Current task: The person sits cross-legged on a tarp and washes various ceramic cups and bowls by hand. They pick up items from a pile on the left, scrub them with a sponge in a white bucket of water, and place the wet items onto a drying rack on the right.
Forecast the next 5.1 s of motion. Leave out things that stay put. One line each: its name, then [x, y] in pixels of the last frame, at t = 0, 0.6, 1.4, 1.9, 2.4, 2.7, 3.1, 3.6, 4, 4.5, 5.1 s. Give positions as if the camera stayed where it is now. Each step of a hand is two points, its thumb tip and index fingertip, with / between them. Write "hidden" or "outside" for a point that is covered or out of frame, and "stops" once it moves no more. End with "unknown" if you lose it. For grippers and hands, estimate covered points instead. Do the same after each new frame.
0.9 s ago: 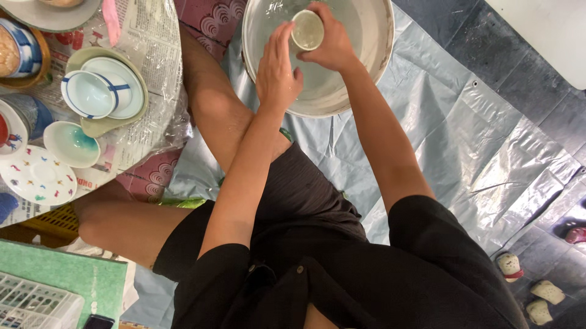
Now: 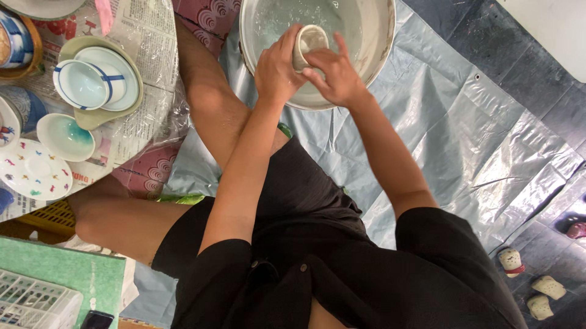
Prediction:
small cream ceramic cup: [309, 46] [310, 44] [302, 39] [298, 42] [325, 38] [330, 55] [328, 55] [330, 54] [328, 55] [316, 47] [300, 52]
left hand: [310, 65]/[299, 25] [311, 71]/[298, 25] [313, 41]/[292, 34] [306, 58]/[284, 24] [328, 59]/[324, 20] [328, 72]/[329, 34] [329, 76]/[328, 35] [330, 73]/[331, 33] [326, 73]/[329, 32] [320, 70]/[312, 28] [301, 71]/[287, 26]
right hand: [304, 73]/[307, 60] [327, 65]/[320, 54] [343, 58]/[334, 63] [338, 63]/[335, 65] [335, 68]/[332, 50] [318, 79]/[319, 59] [316, 83]/[322, 60] [314, 82]/[318, 59] [315, 80]/[318, 63] [341, 58]/[338, 46] [339, 59]/[334, 56]

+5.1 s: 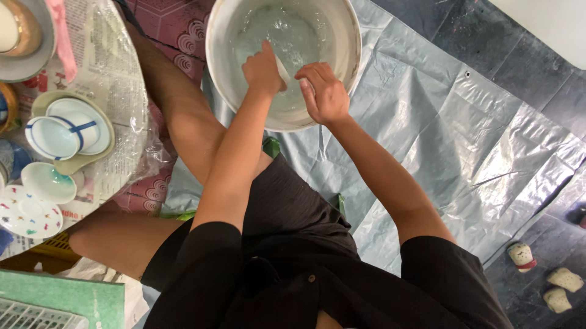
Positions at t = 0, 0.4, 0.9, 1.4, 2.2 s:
small cream ceramic cup: [280, 71] [286, 55] [308, 70] [303, 70] [296, 66]
left hand: [283, 89]/[264, 48] [292, 73]/[278, 41] [306, 87]/[302, 51] [304, 86]/[297, 51] [287, 82]/[292, 50]
right hand: [304, 80]/[300, 77] [303, 82]/[300, 76] [291, 94]/[298, 67] [291, 96]/[295, 79] [312, 76]/[306, 67]

